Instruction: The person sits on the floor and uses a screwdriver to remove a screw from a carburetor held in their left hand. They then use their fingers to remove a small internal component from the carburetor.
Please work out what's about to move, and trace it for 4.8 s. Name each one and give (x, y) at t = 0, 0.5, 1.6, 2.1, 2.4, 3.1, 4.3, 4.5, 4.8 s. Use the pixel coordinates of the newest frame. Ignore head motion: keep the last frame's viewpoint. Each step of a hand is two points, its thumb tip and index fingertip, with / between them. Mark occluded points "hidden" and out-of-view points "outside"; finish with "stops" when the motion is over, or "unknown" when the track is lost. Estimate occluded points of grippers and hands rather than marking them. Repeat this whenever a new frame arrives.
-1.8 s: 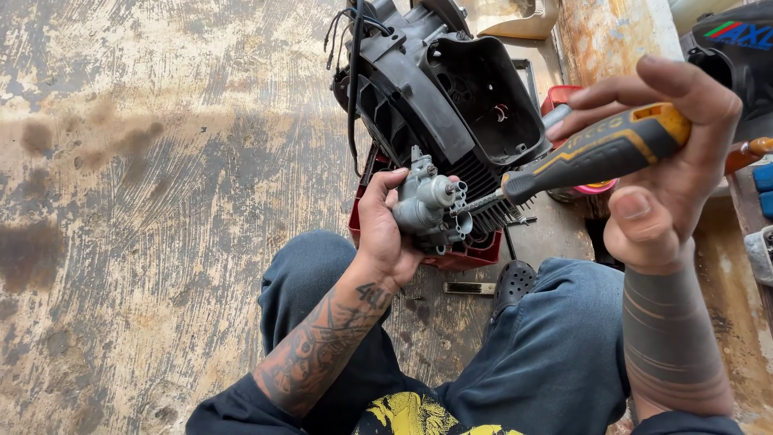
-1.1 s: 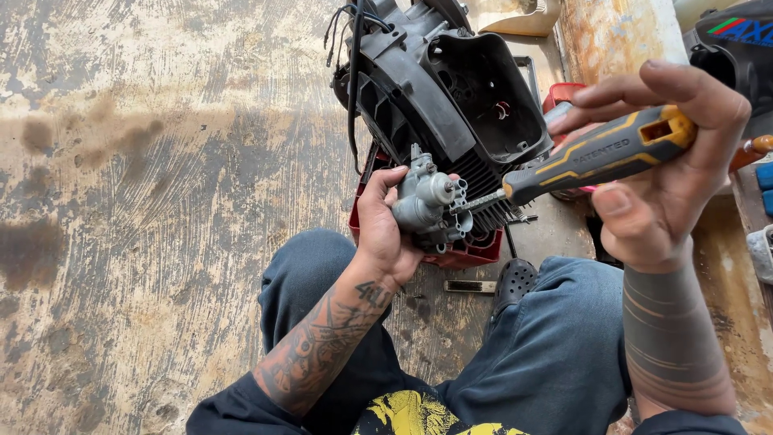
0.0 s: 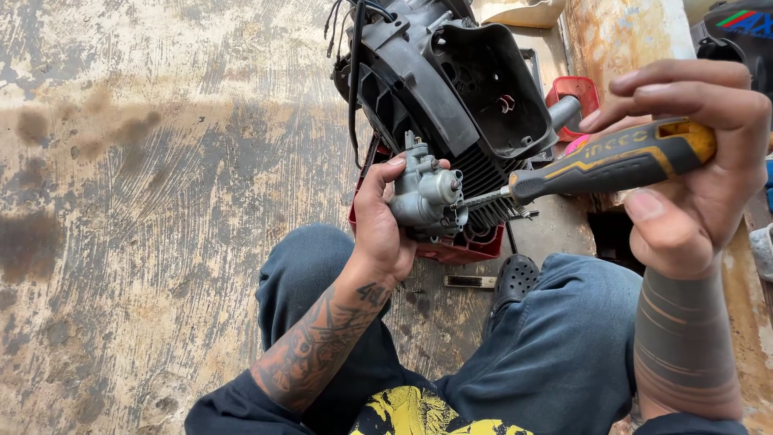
grey metal carburetor: (429, 195) (431, 196) (428, 198) (432, 193) (423, 194) (444, 183) (451, 194) stops
grey and orange screwdriver: (592, 164) (539, 201) (589, 228) (690, 178) (700, 136) (650, 132) (627, 196) (614, 196) (610, 199)
left hand: (399, 162)/(423, 159) (403, 162)/(447, 164) (381, 167)/(434, 140) (388, 167)/(442, 148) (392, 170)/(446, 154) (403, 154)/(449, 142) (421, 158)/(463, 160) (426, 160)/(466, 168) (429, 163)/(457, 162)
right hand: (637, 185)/(659, 106) (577, 156)/(586, 112) (543, 253)/(556, 193) (654, 199)/(727, 127) (682, 149)/(709, 81) (678, 148)/(694, 63) (624, 230)/(670, 123) (623, 231)/(652, 135) (604, 218)/(644, 157)

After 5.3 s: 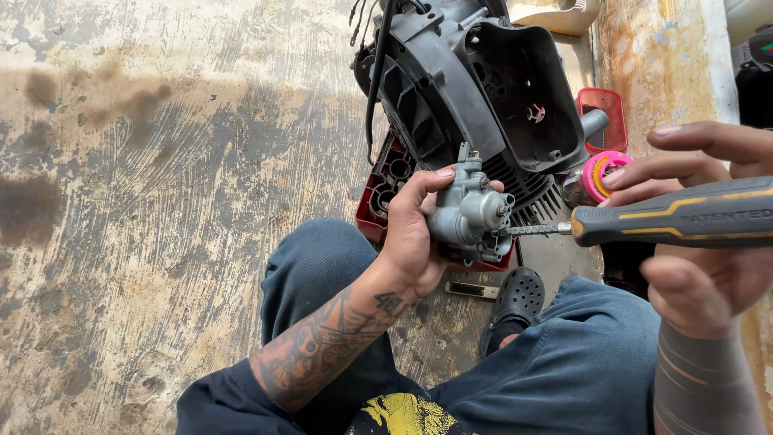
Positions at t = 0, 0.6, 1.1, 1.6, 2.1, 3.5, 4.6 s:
grey metal carburetor: (471, 213) (468, 213) (466, 209) (467, 212) (465, 209) (453, 203) (456, 208)
grey and orange screwdriver: (646, 222) (646, 225) (582, 214) (649, 226) (651, 227) stops
left hand: (449, 172)/(479, 175) (445, 171)/(489, 180) (442, 168)/(496, 184) (443, 170)/(479, 177) (435, 168)/(473, 172) (427, 171)/(454, 164) (433, 176)/(454, 164)
right hand: (657, 253)/(671, 155) (742, 261)/(679, 192) (571, 241)/(613, 148) (688, 245)/(670, 184) (693, 235)/(689, 197) (713, 251)/(734, 177) (699, 255)/(762, 164)

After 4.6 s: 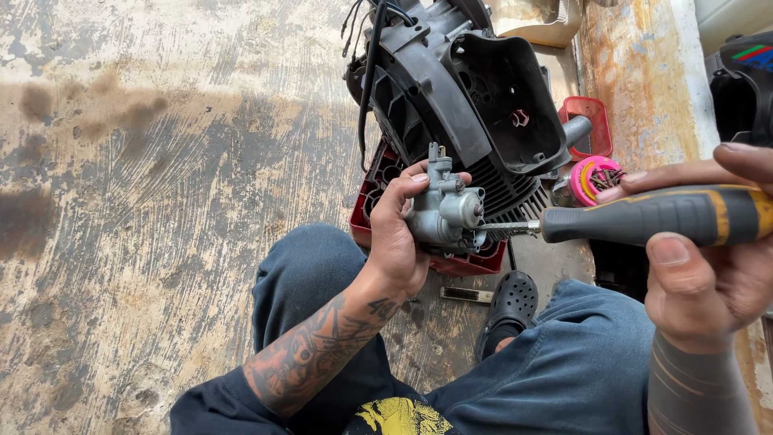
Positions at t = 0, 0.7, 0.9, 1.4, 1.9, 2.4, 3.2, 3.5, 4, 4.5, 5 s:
grey metal carburetor: (444, 209) (443, 208) (444, 210) (448, 212) (455, 219) (440, 232) (424, 271) (424, 272) (427, 275) (428, 277) (414, 280)
grey and orange screwdriver: (628, 220) (626, 222) (627, 228) (617, 252) (621, 257) (590, 273) (529, 325) (529, 324) (533, 323) (527, 327) (523, 346)
left hand: (421, 178)/(441, 167) (420, 177)/(443, 165) (422, 178)/(445, 169) (428, 178)/(446, 167) (437, 181)/(467, 184) (422, 190)/(439, 203) (414, 237)/(426, 233) (414, 238)/(426, 234) (417, 241)/(429, 237) (418, 247)/(428, 237) (407, 265)/(416, 232)
right hand: (668, 244)/(719, 158) (656, 245)/(721, 165) (660, 256)/(723, 178) (654, 286)/(671, 239) (674, 285)/(686, 266) (650, 312)/(662, 324) (500, 366)/(516, 319) (546, 351)/(518, 324) (545, 360)/(524, 328) (543, 361)/(520, 331) (529, 363)/(505, 326)

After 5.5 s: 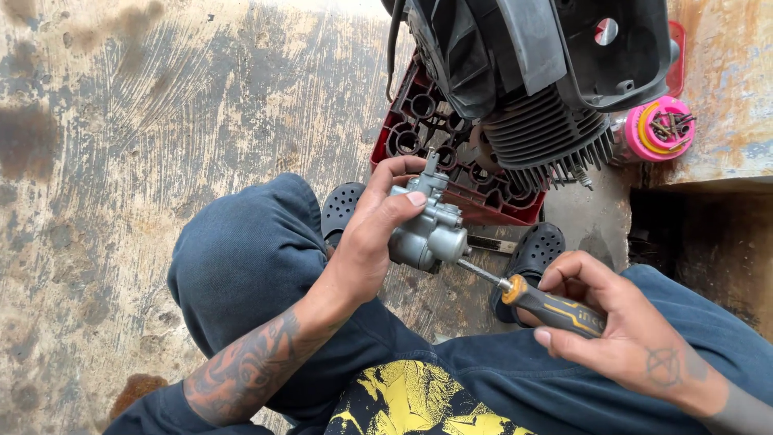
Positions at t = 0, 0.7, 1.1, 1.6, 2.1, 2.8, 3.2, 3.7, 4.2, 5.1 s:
grey metal carburetor: (426, 224) (420, 239) (412, 232) (413, 239) (403, 230) (412, 238) (407, 231) (408, 228) (409, 224) (413, 237)
grey and orange screwdriver: (540, 304) (531, 314) (524, 292) (524, 317) (520, 291) (521, 301) (518, 287) (524, 283) (539, 282) (532, 292)
left hand: (414, 198)/(430, 168) (417, 223)/(425, 183) (402, 208)/(417, 178) (405, 220)/(421, 182) (391, 205)/(407, 173) (405, 220)/(418, 184) (394, 208)/(411, 179) (397, 214)/(409, 171) (391, 189)/(413, 176) (408, 224)/(416, 177)
right hand: (538, 335)/(543, 297) (535, 318)/(517, 316) (532, 317)/(529, 276) (528, 311)/(505, 322) (519, 318)/(518, 285) (525, 329)/(523, 298) (526, 310)/(536, 275) (531, 291)/(521, 284) (542, 298)/(548, 265) (538, 310)/(539, 278)

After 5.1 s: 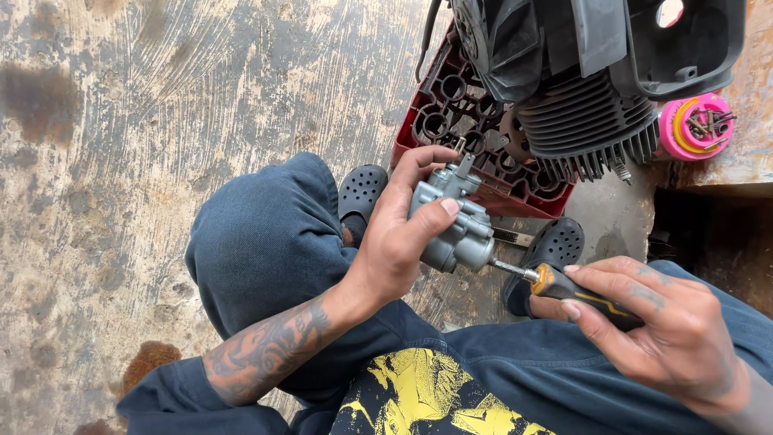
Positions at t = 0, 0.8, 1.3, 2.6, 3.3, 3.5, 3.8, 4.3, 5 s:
grey metal carburetor: (452, 222) (453, 215) (460, 224) (301, 215) (277, 212) (273, 211) (289, 212) (324, 212) (365, 238)
grey and orange screwdriver: (565, 288) (566, 285) (564, 296) (467, 268) (460, 256) (458, 253) stops
small brass carburetor jet: hidden hidden hidden hidden hidden hidden hidden (415, 224) (581, 397)
left hand: (449, 208)/(457, 160) (442, 189)/(454, 158) (455, 206)/(464, 169) (259, 192)/(309, 174) (240, 194)/(285, 178) (235, 191)/(280, 176) (251, 192)/(294, 177) (286, 188)/(333, 173) (318, 207)/(373, 181)
right hand: (573, 306)/(575, 273) (562, 314)/(574, 282) (568, 321)/(569, 287) (469, 278)/(465, 261) (412, 237)/(408, 233) (410, 236)/(411, 233) (412, 237)/(413, 234) (414, 227)/(413, 224) (550, 399)/(579, 380)

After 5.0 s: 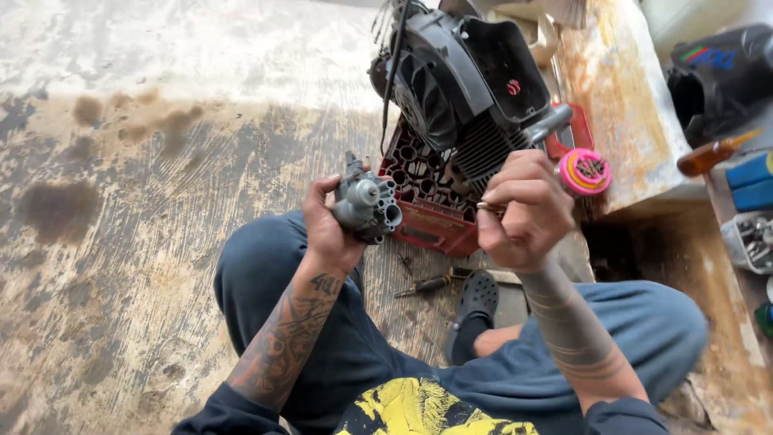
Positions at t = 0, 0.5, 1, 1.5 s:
grey metal carburetor: (366, 202) (381, 211) (452, 180) (471, 170)
small brass carburetor jet: (488, 207) (543, 204) (538, 161) (571, 152)
left hand: (337, 180)/(367, 166) (355, 191)/(390, 168) (425, 158)/(467, 147) (448, 150)/(491, 143)
right hand: (474, 211)/(486, 201) (546, 212)/(541, 206) (532, 169)/(536, 160) (573, 156)/(561, 156)

